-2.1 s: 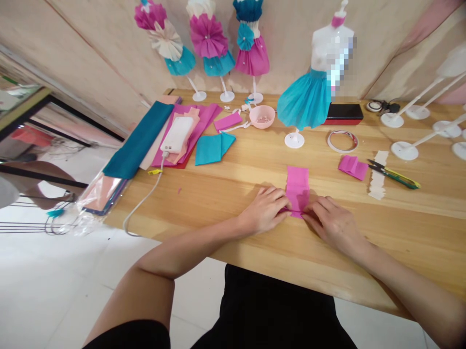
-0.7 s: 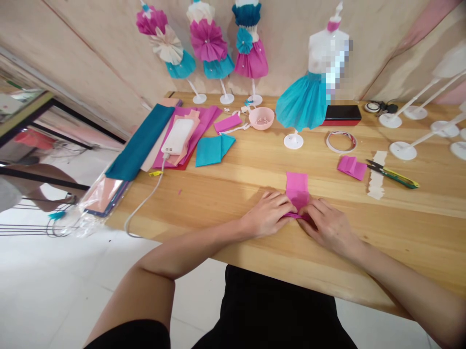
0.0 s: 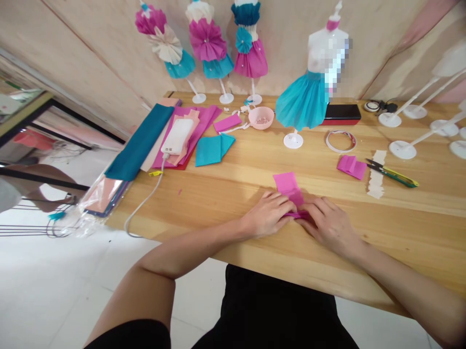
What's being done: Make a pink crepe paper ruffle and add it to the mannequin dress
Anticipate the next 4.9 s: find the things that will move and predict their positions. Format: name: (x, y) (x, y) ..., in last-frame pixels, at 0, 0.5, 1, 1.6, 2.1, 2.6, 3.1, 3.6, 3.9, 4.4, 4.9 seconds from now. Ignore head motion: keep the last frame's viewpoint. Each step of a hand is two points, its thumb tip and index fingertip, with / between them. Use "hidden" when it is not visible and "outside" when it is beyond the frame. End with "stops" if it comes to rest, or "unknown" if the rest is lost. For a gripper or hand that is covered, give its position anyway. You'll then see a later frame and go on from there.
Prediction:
pink crepe paper strip: (291, 194) (294, 194) (294, 193) (296, 194) stops
left hand: (294, 217)/(294, 214) (293, 217)/(293, 212) (293, 217)/(293, 214) (292, 216)/(286, 211) (287, 211)/(282, 209) (288, 211)/(288, 210) stops

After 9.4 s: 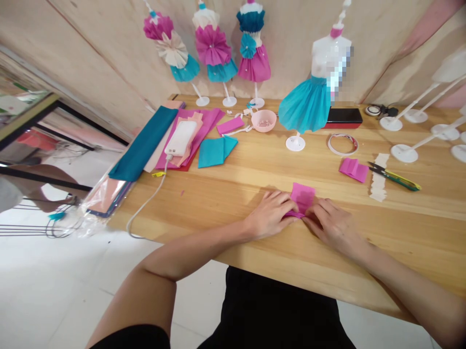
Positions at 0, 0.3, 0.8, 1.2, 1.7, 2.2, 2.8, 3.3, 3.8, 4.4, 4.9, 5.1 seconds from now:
left hand: (298, 218)/(296, 213) (298, 217)/(295, 215) (299, 216)/(290, 213) (294, 212)/(286, 211) (294, 212)/(293, 210) (293, 213)/(295, 210) (294, 214)/(294, 213) (296, 215)/(296, 212) (297, 217)/(292, 214) (293, 213)/(285, 212) (294, 213)/(292, 210) (294, 213)/(292, 210)

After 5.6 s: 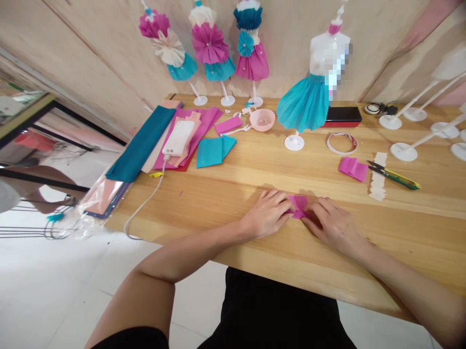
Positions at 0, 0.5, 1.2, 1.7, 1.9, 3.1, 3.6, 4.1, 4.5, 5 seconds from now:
left hand: (293, 214)/(292, 212) (295, 216)/(291, 213) (294, 213)/(286, 211) (293, 212)/(285, 211) (293, 213)/(283, 210) (295, 216)/(301, 210) (296, 217)/(297, 210) (294, 215)/(292, 214) (295, 217)/(288, 213) (291, 212)/(285, 212)

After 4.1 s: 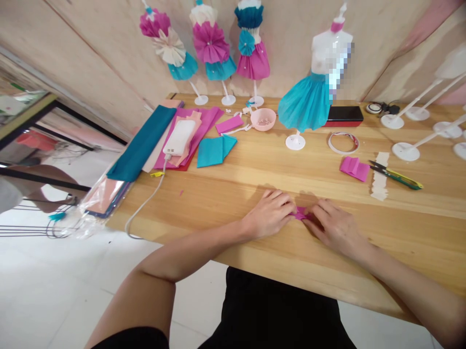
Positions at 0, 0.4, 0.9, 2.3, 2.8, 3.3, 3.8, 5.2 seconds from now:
pink crepe paper strip: (300, 213) (298, 213) (297, 213) (298, 216) (296, 217) (294, 214) (328, 194) (342, 207)
left hand: (295, 215)/(293, 214) (296, 217)/(289, 213) (292, 212)/(286, 212) (292, 216)/(290, 216) (297, 219)/(296, 216) (305, 219)/(301, 216) (330, 212)/(329, 196) (333, 195)/(338, 206)
right hand: (308, 221)/(310, 218) (308, 218)/(311, 217) (307, 216)/(312, 216) (309, 219)/(312, 217) (308, 220)/(311, 220) (310, 221)/(311, 223) (335, 209)/(334, 210) (348, 206)/(343, 203)

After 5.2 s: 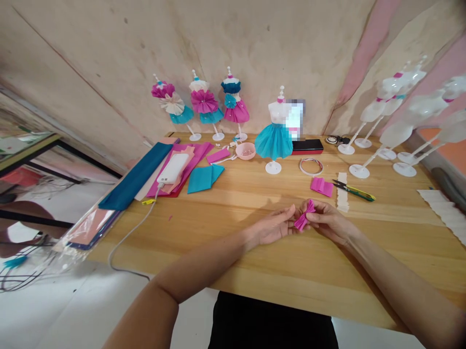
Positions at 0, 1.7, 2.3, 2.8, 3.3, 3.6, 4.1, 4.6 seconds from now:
pink crepe paper strip: (304, 216) (295, 208) (288, 205) (295, 215) (305, 207) (301, 206) stops
left hand: (295, 207)/(303, 217) (298, 212)/(300, 210) (293, 205)/(293, 203) (298, 215)/(293, 210) (304, 222)/(298, 217) (303, 220)/(296, 218) (300, 212)/(292, 212) (298, 210)/(292, 211)
right hand: (307, 215)/(307, 214) (331, 190)/(332, 183) (347, 192)/(350, 196) (299, 219)/(298, 221) (306, 208)/(309, 215) (306, 209)/(306, 212) stops

